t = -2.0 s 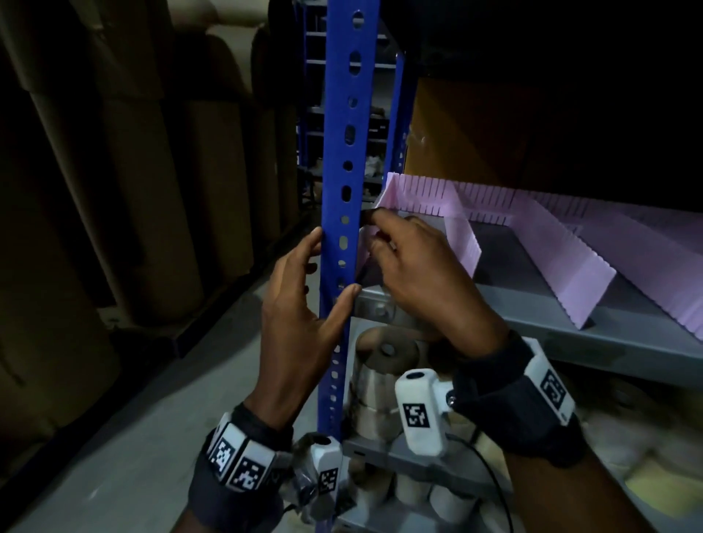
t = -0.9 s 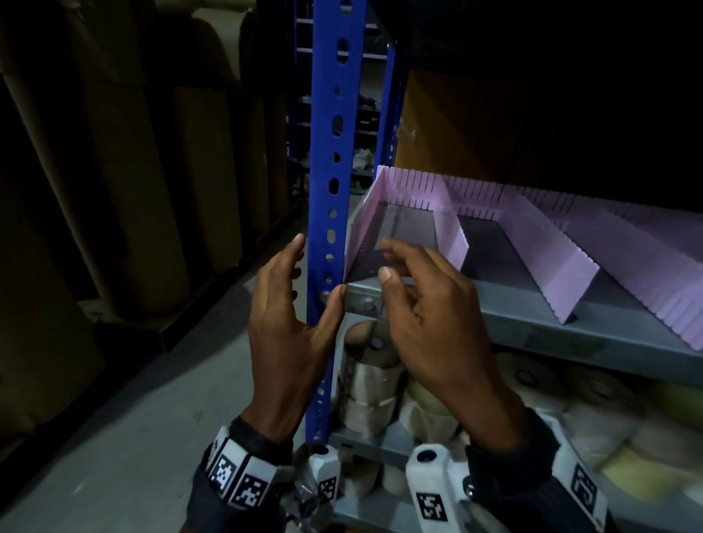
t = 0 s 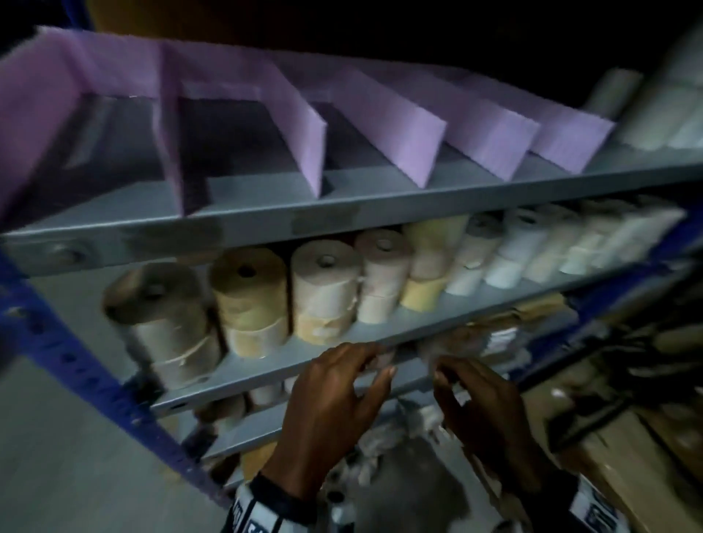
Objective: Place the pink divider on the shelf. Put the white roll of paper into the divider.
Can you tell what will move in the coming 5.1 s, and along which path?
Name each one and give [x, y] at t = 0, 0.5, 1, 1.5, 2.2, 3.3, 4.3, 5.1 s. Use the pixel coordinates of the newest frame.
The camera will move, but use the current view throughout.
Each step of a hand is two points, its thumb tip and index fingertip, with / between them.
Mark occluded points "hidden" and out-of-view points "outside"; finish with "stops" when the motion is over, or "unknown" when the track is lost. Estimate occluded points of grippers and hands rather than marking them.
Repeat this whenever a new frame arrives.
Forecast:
white paper roll: [685, 58] [685, 58] [685, 58] [688, 49] outside outside [36, 237] [68, 142]
left hand: [395, 370]/[389, 351] [656, 322]/[652, 311] outside outside outside outside [247, 441]/[127, 361] [204, 284]/[111, 204]
right hand: [440, 376]/[434, 366] [702, 385]/[683, 369] outside outside outside outside outside outside/[52, 83]

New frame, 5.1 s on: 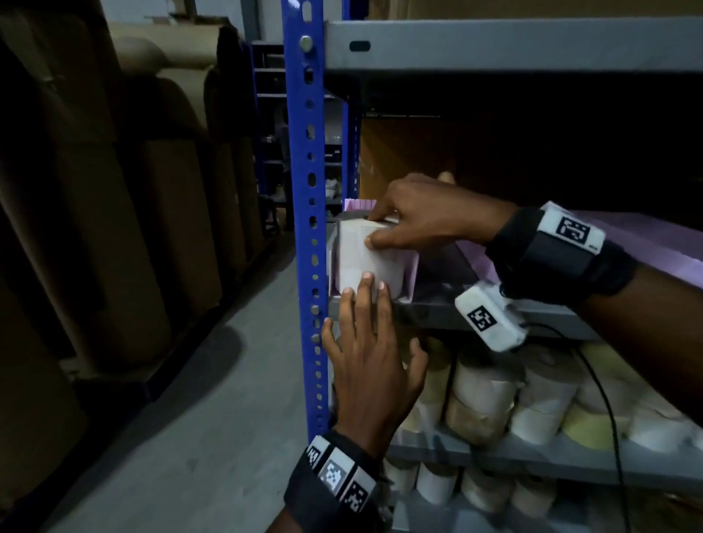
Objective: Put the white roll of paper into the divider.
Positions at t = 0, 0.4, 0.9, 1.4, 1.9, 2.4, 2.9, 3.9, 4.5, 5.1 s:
white paper roll: [370, 258] [372, 238] [373, 222] [373, 217] stops
left hand: [416, 345]/[382, 290] [405, 341]/[384, 297] [405, 346]/[383, 298] [403, 349]/[383, 299] [406, 349]/[383, 298] [403, 361]/[380, 301] [509, 487]/[477, 409] outside outside outside
right hand: [365, 238]/[380, 235] [369, 223]/[379, 211] [373, 208]/[381, 197] [375, 202]/[382, 190] [373, 201]/[378, 185] [369, 189]/[382, 179] [574, 383]/[562, 353] outside outside outside

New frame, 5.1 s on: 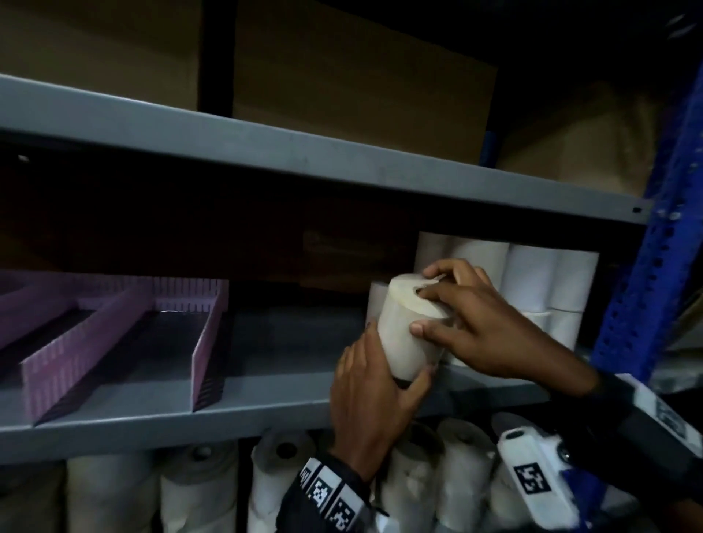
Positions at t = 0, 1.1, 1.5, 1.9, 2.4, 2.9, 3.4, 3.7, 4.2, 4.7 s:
off-white paper roll: [413, 326] hidden hidden outside outside outside outside outside outside outside

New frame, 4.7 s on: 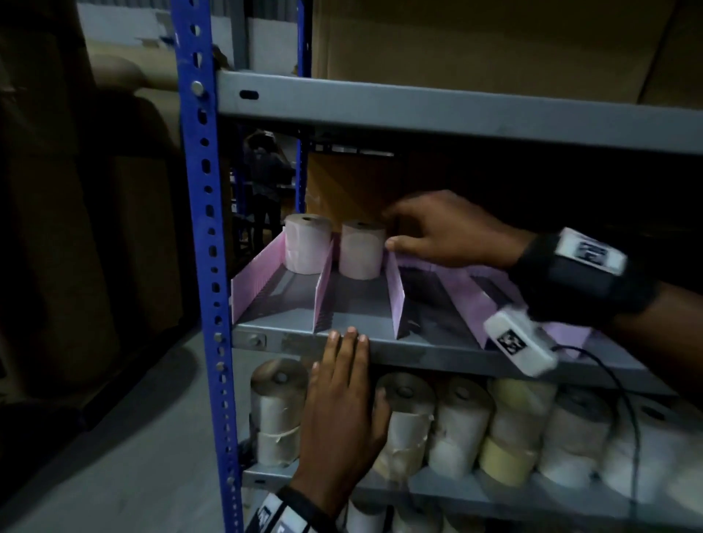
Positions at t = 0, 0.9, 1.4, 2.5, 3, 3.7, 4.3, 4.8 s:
narrow white paper roll: hidden outside outside outside outside outside [524, 411] [458, 319]
left hand: [382, 393]/[362, 339] outside outside outside outside outside outside/[553, 492] [505, 434]/[464, 355]
right hand: [387, 242]/[384, 216] outside outside outside outside outside [532, 407]/[501, 351] [458, 310]/[446, 283]

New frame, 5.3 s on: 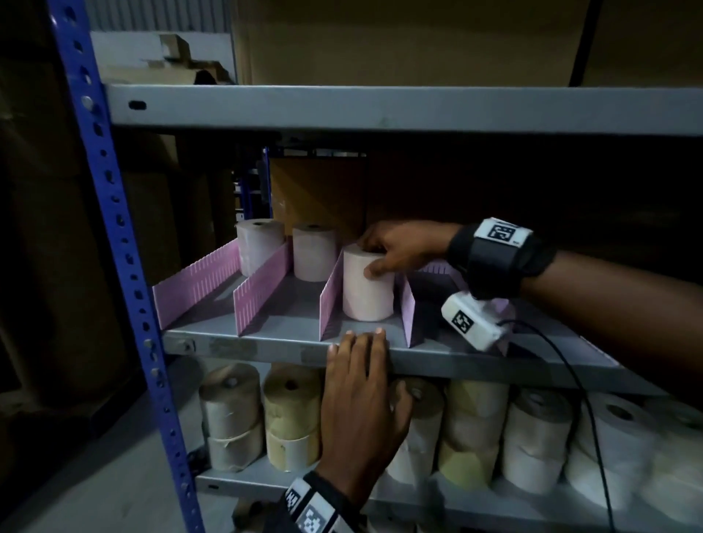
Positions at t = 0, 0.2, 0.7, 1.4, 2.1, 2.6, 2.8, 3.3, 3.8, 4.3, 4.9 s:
narrow white paper roll: [368, 282] [370, 268] [370, 256] stops
left hand: [403, 393]/[378, 341] [397, 399]/[379, 350] [398, 401]/[378, 349] [396, 393]/[382, 343] [511, 532]/[476, 432] outside outside outside outside outside outside
right hand: [366, 272]/[365, 260] [371, 259]/[380, 252] [370, 247]/[367, 223] [377, 234]/[381, 232] [642, 502]/[626, 440] outside outside outside outside outside outside

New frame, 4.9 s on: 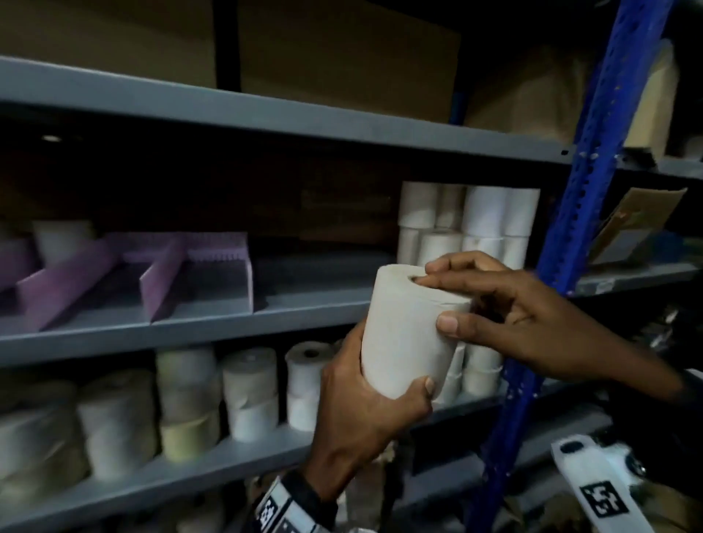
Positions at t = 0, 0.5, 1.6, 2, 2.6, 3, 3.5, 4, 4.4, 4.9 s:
white paper roll: [411, 331] [227, 509] [43, 292] [87, 278] [130, 249] [134, 244] stops
left hand: [429, 383]/[391, 318] outside/[209, 465] [120, 427]/[77, 354] [137, 376]/[102, 320] [140, 390]/[120, 328] [138, 395]/[120, 332] [139, 396]/[119, 332] [129, 381]/[109, 318] [123, 406]/[115, 352] [330, 378]/[333, 364]
right hand: [444, 324]/[418, 287] [255, 520]/[223, 427] [20, 278]/[46, 251] [69, 260]/[88, 257] [124, 236]/[139, 230] [127, 235]/[125, 211] [132, 234]/[132, 212] [109, 230]/[117, 215] [126, 325]/[152, 297] [409, 357]/[415, 342]

